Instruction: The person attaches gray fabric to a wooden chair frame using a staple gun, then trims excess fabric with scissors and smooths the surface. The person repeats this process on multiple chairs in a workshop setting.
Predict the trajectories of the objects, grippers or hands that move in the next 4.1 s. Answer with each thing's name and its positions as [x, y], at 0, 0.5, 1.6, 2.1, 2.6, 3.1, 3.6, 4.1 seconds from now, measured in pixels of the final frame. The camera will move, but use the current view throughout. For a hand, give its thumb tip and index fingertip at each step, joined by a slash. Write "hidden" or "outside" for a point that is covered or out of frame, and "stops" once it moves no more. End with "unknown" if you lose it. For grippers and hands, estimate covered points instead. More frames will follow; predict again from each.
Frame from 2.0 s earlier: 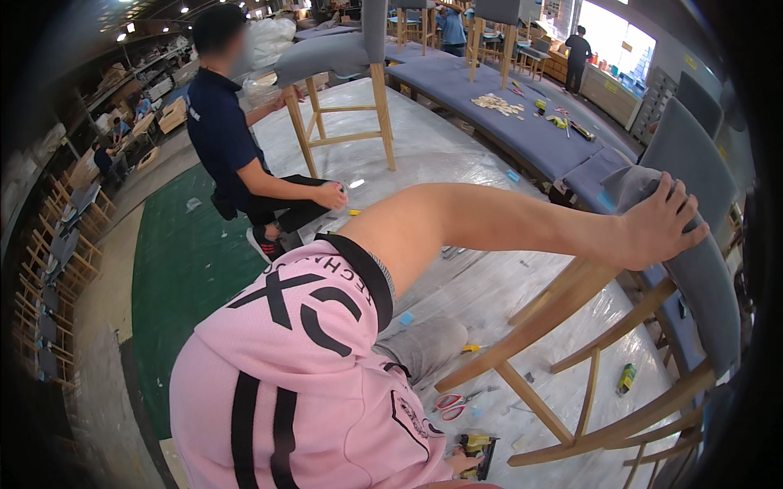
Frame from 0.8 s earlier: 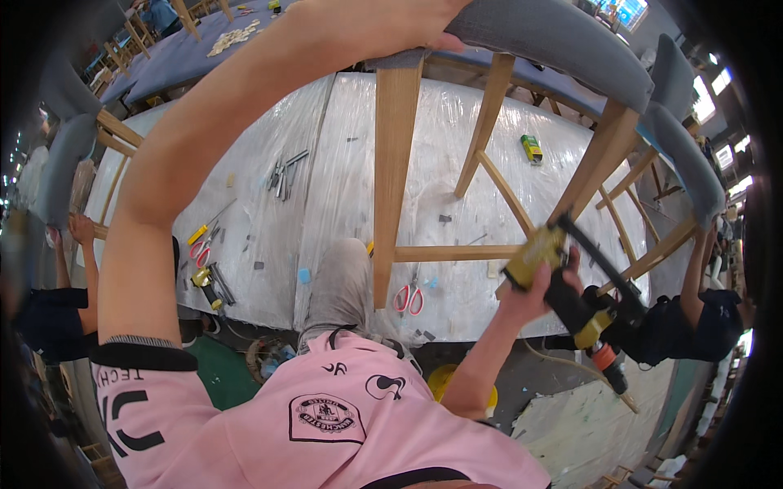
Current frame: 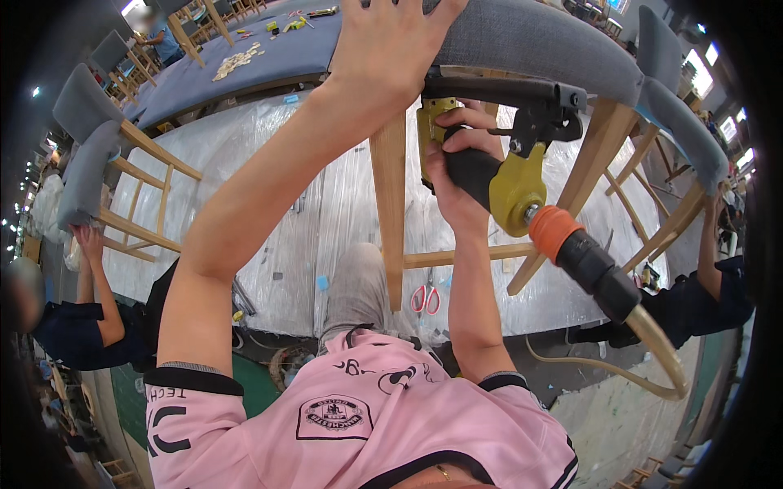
gray upholstered wooden chair: [520, 49] [504, 50] [491, 33] [489, 16] [470, 2] [479, 38] [564, 136] [537, 165]
yellow pneumatic staple gun: [495, 147] [507, 149] [507, 118] [547, 325] [490, 315] [473, 319] stops
left hand: [410, 39]/outside [433, 53]/outside [421, 39]/outside outside outside [454, 56]/[439, 5] [472, 11]/outside outside
right hand: [430, 147]/[448, 145] [448, 149]/[470, 141] [453, 138]/[478, 127] [531, 317]/[538, 315] [488, 307]/[481, 306] [460, 315]/[455, 328] [540, 215]/[569, 209] [510, 230]/[529, 227]

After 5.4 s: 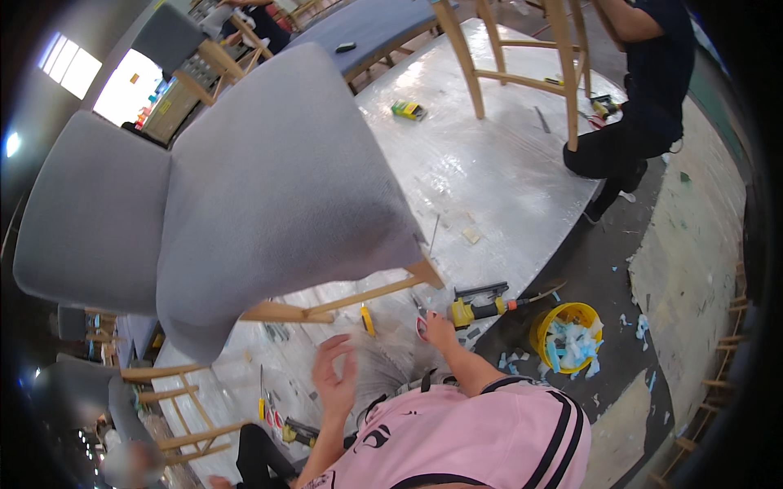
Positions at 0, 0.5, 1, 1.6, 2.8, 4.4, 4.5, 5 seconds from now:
gray upholstered wooden chair: [275, 196] [295, 226] [263, 257] [263, 246] [268, 241] [220, 197] [212, 196] [201, 197]
red and white scissors: [422, 320] [462, 348] [432, 321] [420, 300] [416, 290] [402, 339] stops
left hand: [350, 357]/[345, 344] [388, 255]/[364, 221] [377, 242]/[358, 217] [377, 250]/[361, 227] [378, 252]/[369, 236] [307, 170]/[303, 98] [304, 164]/[300, 95] [288, 154]/[292, 95]
right hand: [425, 331]/[431, 315] [450, 364]/[449, 331] [409, 340]/[406, 289] [397, 316]/[393, 272] [391, 305]/[392, 270] [329, 151]/[327, 119] [331, 141]/[331, 119] [336, 143]/[342, 128]

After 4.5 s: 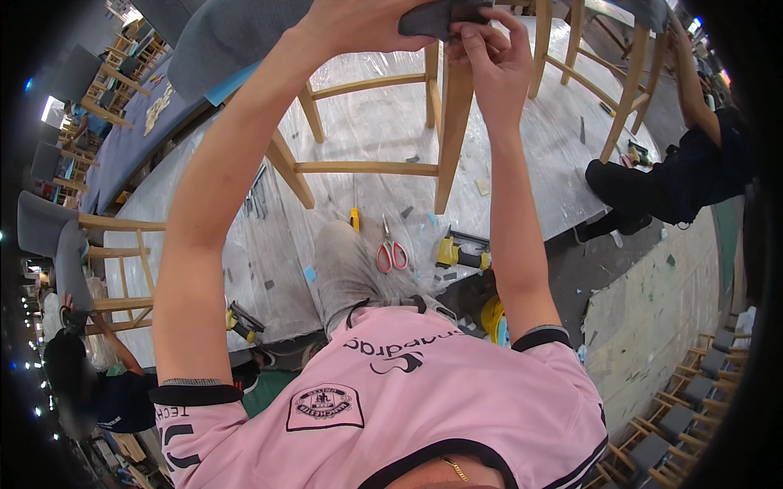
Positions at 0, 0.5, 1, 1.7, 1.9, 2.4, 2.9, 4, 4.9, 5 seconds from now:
gray upholstered wooden chair: [288, 31] [273, 28] [283, 23] [293, 14] [294, 10] outside outside outside outside [307, 0]
yellow pneumatic staple gun: [464, 252] [464, 252] [464, 252] [464, 252] [464, 252] [464, 252] [464, 252] [464, 252] [529, 198] [549, 172]
left hand: [426, 33]/outside [422, 16]/outside outside outside outside outside outside [417, 3]/outside [430, 2]/outside outside
right hand: [467, 28]/[472, 14] [455, 34]/[465, 27] [450, 27]/[465, 25] [432, 22]/[419, 19] [439, 20]/[430, 17] [434, 11]/outside [432, 16]/[438, 2] [415, 255]/[410, 258] [525, 199]/[525, 193] [531, 177]/[545, 175]

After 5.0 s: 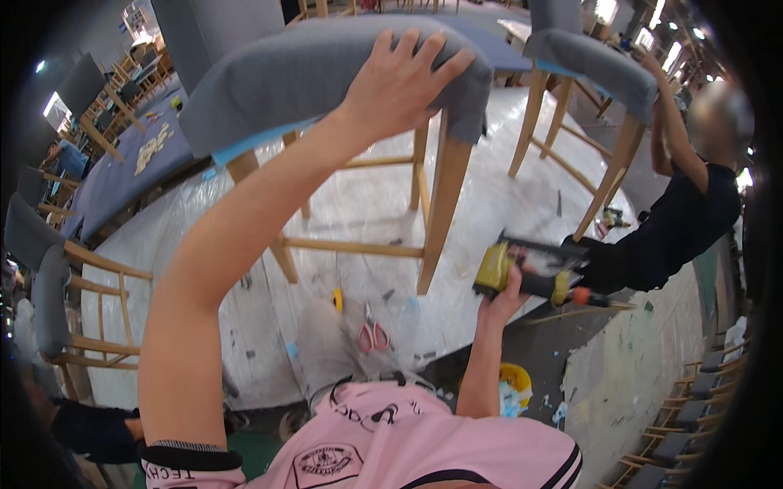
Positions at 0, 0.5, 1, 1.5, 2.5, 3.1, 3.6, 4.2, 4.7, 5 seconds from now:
gray upholstered wooden chair: [318, 92] [315, 87] [322, 87] [314, 85] [352, 52] [396, 134] [375, 108] [347, 76] [344, 76] [331, 93]
yellow pneumatic staple gun: [529, 271] [414, 182] [409, 177] [439, 194] [449, 326] [444, 320] stops
red and white scissors: [371, 333] [371, 333] [371, 333] [371, 333] [371, 333] [371, 333] [371, 333] [368, 326] [406, 338] [493, 304]
left hand: [429, 101]/[472, 53] [432, 105]/[473, 53] [425, 98]/[476, 58] [434, 98]/[472, 47] outside [352, 20]/[334, 12] unknown
right hand: [510, 268]/[524, 265] [392, 195]/[408, 188] [375, 181]/[397, 177] [402, 205]/[420, 196] [435, 326]/[432, 342] [465, 185]/[417, 188] [427, 260]/[420, 262] [363, 340]/[367, 332] [400, 337]/[405, 326] [481, 308]/[480, 294]

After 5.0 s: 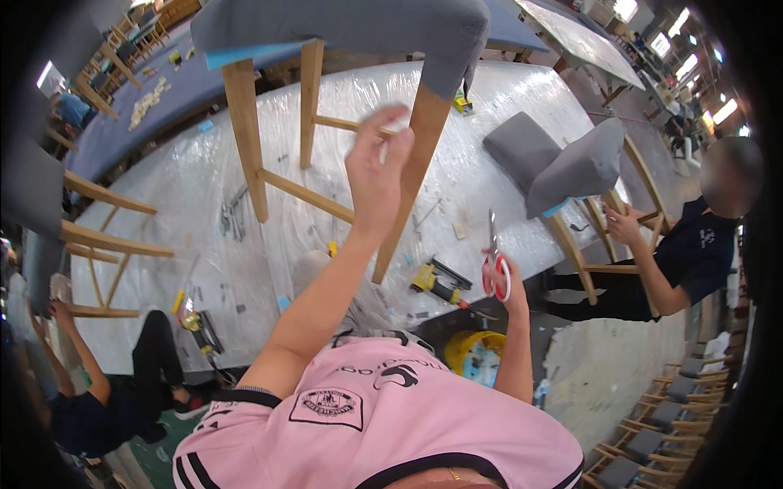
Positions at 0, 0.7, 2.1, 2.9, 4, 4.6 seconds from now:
gray upholstered wooden chair: [355, 31] [345, 51] [366, 54] [343, 40] [348, 58] [249, 96]
red and white scissors: [495, 263] [534, 176] [524, 123] [514, 141] [518, 236] [478, 122]
left hand: [404, 124]/[399, 106] [444, 90]/[456, 113] [456, 96]/[464, 103] [449, 112]/[450, 127] [432, 138]/[367, 99] [277, 220]/[234, 195]
right hand: [481, 268]/[481, 254] [526, 197]/[524, 161] [503, 132]/[505, 112] [500, 152]/[500, 133] [509, 224]/[479, 205] [472, 108]/[468, 100]

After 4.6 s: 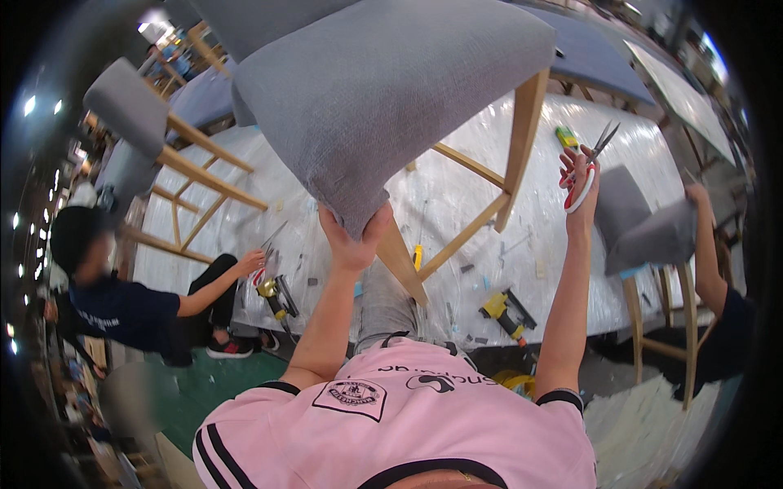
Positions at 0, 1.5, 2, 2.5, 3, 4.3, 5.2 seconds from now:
gray upholstered wooden chair: [385, 92] [302, 74] [302, 80] [297, 74] [294, 74] [273, 76] [273, 76]
red and white scissors: [585, 171] [423, 55] [373, 65] [357, 70] [359, 70] [332, 104] [373, 137]
left hand: [387, 211]/[353, 176] [289, 143]/[268, 138] [286, 133]/[297, 137] [289, 133]/[287, 126] [293, 133]/[293, 126] [310, 145]/[300, 140] [301, 151]/[284, 142]
right hand: [582, 156]/[580, 146] [415, 96]/[394, 52] [375, 100]/[366, 73] [360, 106]/[348, 80] [366, 113]/[352, 76] [311, 131]/[303, 93] [348, 146]/[350, 123]

